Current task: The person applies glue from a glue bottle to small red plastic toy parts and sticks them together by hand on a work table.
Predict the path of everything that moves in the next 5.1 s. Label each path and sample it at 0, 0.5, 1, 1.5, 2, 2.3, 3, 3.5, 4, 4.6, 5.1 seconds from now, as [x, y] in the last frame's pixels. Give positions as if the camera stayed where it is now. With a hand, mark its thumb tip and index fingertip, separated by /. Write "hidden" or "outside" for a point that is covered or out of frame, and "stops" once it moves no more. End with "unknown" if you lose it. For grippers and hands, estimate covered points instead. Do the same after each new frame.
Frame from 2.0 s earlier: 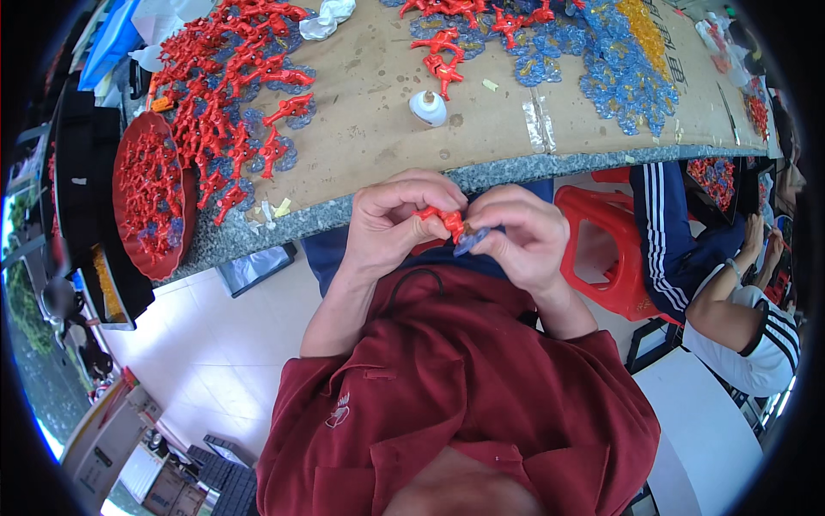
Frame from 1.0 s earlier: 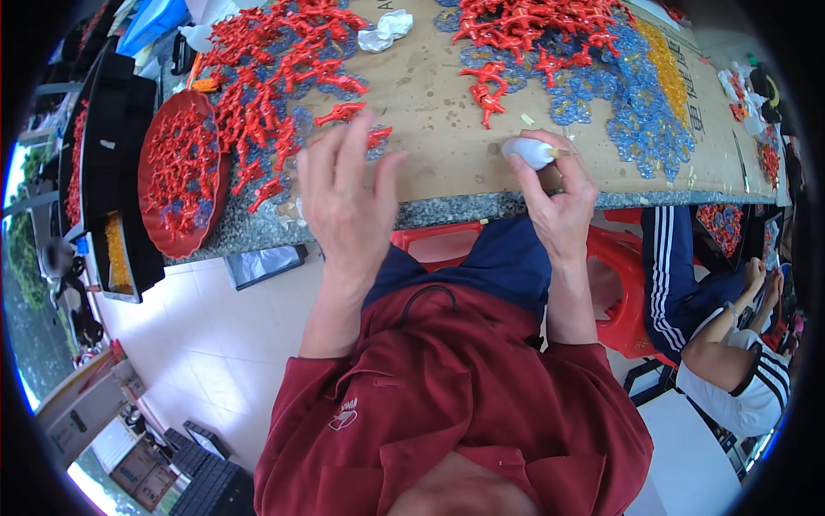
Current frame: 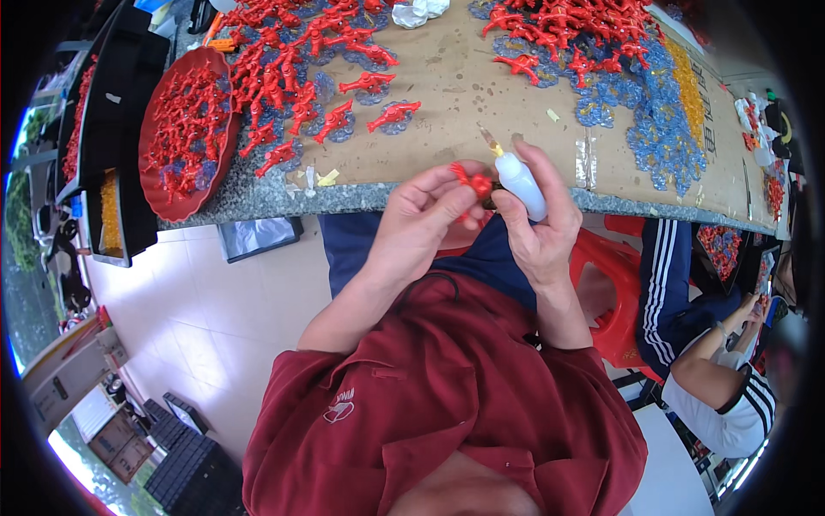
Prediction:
white glue bottle: [518, 183] [534, 228] [542, 231] [564, 206] [486, 125] stops
red toy figure: [474, 183] [443, 185] [449, 188] [448, 184] [441, 185] [459, 186] [496, 198] [487, 204] [493, 214] [483, 217] [485, 226]
translucent blue toy base: [544, 75] [544, 75] [544, 75] [544, 75] [544, 75] [544, 77] [521, 201] [523, 229] [514, 229] [503, 240] [497, 247]
left hand: [464, 186]/[480, 168] [421, 174]/[460, 163] [429, 176]/[468, 168] [430, 178]/[465, 161] [427, 182]/[455, 163] [442, 182]/[470, 166] [483, 191]/[511, 184] [482, 208]/[488, 189] [485, 214]/[488, 200] [480, 222]/[484, 205] [479, 232]/[478, 217]
right hand: [498, 188]/[519, 154] [496, 236]/[527, 194] [504, 236]/[532, 195] [527, 216]/[552, 174] [484, 138]/[498, 108] [552, 93]/[554, 75] [526, 207]/[522, 169] [534, 227]/[529, 203] [525, 233]/[526, 212] [510, 240]/[521, 219] [492, 256]/[510, 235]

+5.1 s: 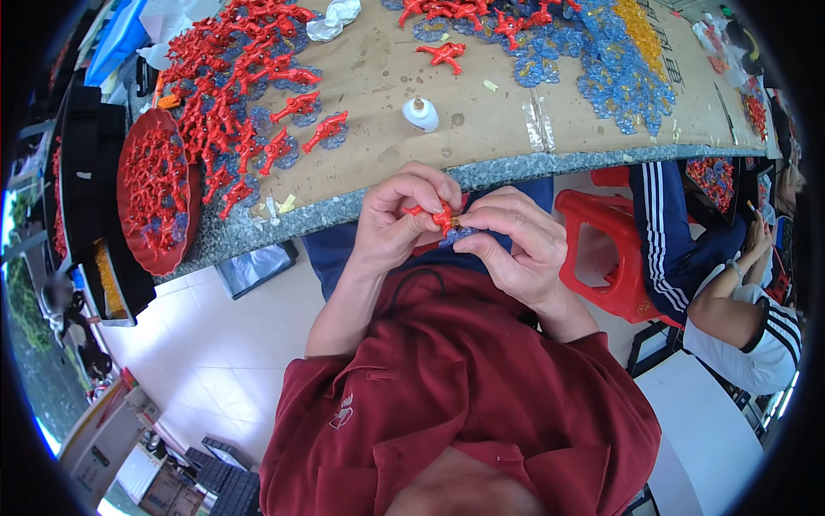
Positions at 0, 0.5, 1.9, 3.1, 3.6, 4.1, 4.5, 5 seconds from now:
white glue bottle: [420, 114] [420, 114] [548, 137] [500, 199] [505, 201] [505, 197] [504, 201] [463, 115]
red toy figure: [438, 217] [438, 226] [316, 114] stops
red toy figure: [443, 54] [443, 54] [458, 65] [400, 186] [403, 181] [404, 182] [408, 183] [395, 188]
translucent blue toy base: [456, 235] [461, 243] [323, 123] stops
left hand: [435, 224]/[432, 209] [447, 236]/[444, 223] [458, 85]/[460, 49] [387, 185]/[397, 147] [390, 183]/[396, 138] [391, 182]/[401, 137] [395, 186]/[402, 136] [387, 195]/[387, 168]
right hand: [454, 244]/[466, 220] [454, 250]/[466, 227] [524, 144]/[536, 113] [471, 216]/[490, 169] [475, 217]/[493, 171] [476, 212]/[494, 170] [477, 218]/[492, 175] [447, 131]/[456, 97]

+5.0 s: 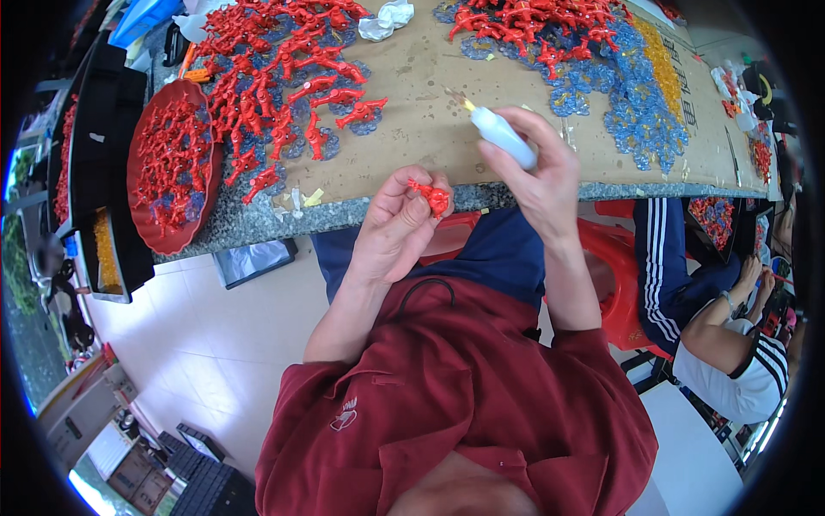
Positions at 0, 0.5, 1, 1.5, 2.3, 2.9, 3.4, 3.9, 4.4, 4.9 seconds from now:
white glue bottle: [503, 135] [468, 121] stops
red toy figure: [432, 196] [429, 198] [443, 194] [476, 200] [468, 206] [477, 213] [470, 217] [470, 236] [466, 236] [379, 136]
translucent blue toy base: hidden hidden [553, 106] [514, 196] [511, 222] [504, 221] [495, 235] [488, 253] [493, 246] [443, 189]
left hand: [421, 202]/[425, 176] [417, 204]/[426, 180] [435, 208]/[444, 181] [459, 208]/[483, 182] [464, 213]/[466, 193] [469, 217]/[467, 206] [472, 228]/[468, 209] [467, 246]/[463, 235] [474, 238]/[475, 231] [382, 146]/[379, 120]
right hand: [485, 148]/[497, 116] [561, 118]/[573, 95] [556, 122]/[565, 101] [504, 224]/[511, 173] [513, 215]/[505, 203] [508, 219]/[500, 204] [490, 239]/[501, 215] [480, 259]/[497, 239] [485, 249]/[493, 229] [477, 149]/[493, 121]

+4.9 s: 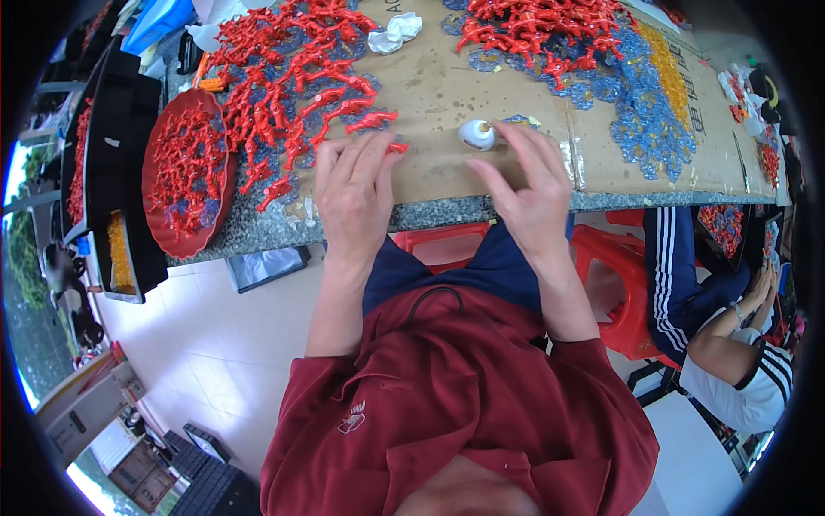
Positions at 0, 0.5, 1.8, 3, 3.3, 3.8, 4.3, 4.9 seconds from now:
white glue bottle: [477, 134] [557, 145] [579, 152] [548, 223] [557, 226] [573, 213] [467, 143] [467, 142]
red toy figure: hidden hidden [482, 94] [461, 183] [464, 182] [463, 179] [435, 195] [485, 197]
translucent blue toy base: [452, 199] [404, 146] stops
translucent blue toy base: [516, 125] [516, 125] [516, 125] [516, 125] [516, 125] [516, 125] [516, 125] [521, 192]
left hand: [393, 157]/[390, 132] [493, 80]/[489, 60] [488, 108]/[484, 72] [438, 179]/[468, 161] [442, 177]/[473, 162] [443, 179]/[471, 159] [419, 196]/[440, 174] [465, 200]/[488, 177]
right hand: [486, 161]/[501, 133] [537, 153]/[550, 133] [558, 157]/[573, 135] [521, 230]/[541, 198] [530, 233]/[550, 202] [542, 224]/[562, 189] [478, 154]/[485, 129] [530, 192]/[528, 169]

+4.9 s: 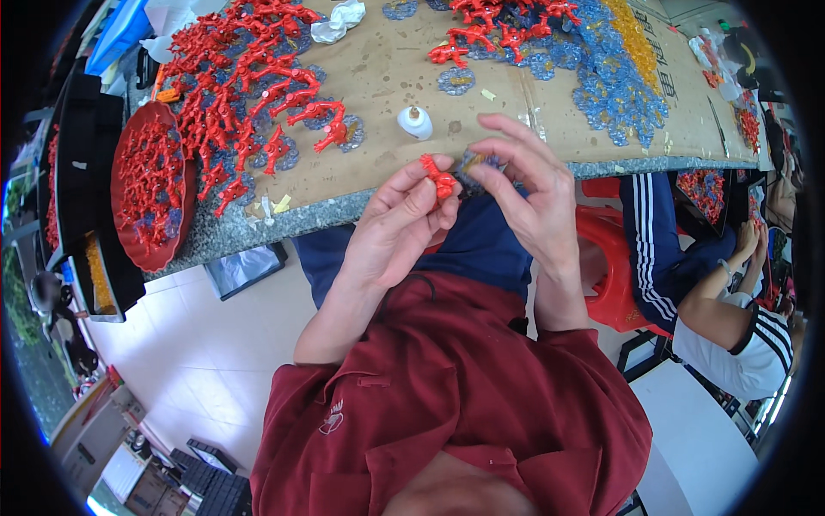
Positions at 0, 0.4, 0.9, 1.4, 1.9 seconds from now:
red toy figure: [438, 178] [436, 191] [442, 204] [440, 214] [438, 217]
translucent blue toy base: [478, 169] [474, 211] [461, 220] [460, 231] [455, 233]
left hand: [417, 182]/[441, 157] [428, 197]/[440, 171] [439, 206]/[442, 185] [429, 211]/[435, 201] [427, 214]/[444, 205]
right hand: [487, 167]/[482, 144] [478, 219]/[474, 190] [471, 221]/[468, 196] [468, 232]/[470, 210] [461, 232]/[460, 213]

